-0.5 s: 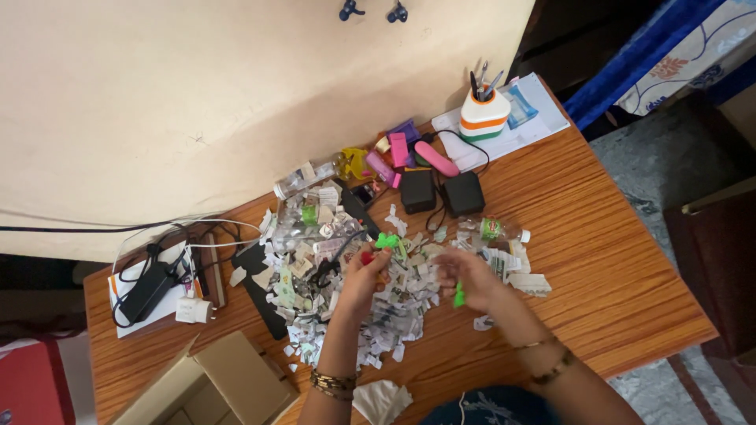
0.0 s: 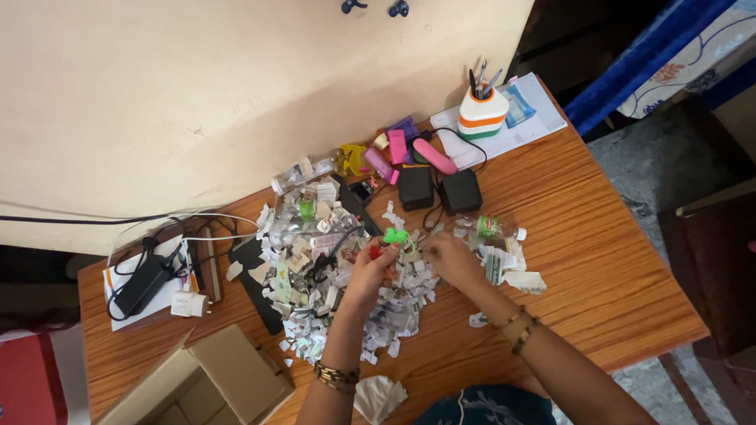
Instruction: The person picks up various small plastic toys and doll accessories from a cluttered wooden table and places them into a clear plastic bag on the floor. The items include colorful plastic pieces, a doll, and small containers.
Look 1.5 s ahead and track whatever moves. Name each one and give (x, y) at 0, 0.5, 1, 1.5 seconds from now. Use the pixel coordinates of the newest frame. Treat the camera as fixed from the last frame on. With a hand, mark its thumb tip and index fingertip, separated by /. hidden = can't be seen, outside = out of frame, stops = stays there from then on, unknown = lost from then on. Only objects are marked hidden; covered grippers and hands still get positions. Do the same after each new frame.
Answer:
small green plastic piece: (457, 264) (452, 239) (457, 250) hidden
beige paper scrap: (425, 246) (435, 241) (437, 246) (448, 250)
right hand: (426, 252)/(423, 243) (436, 242)/(437, 240) (437, 254)/(438, 243) (428, 296)/(422, 284)

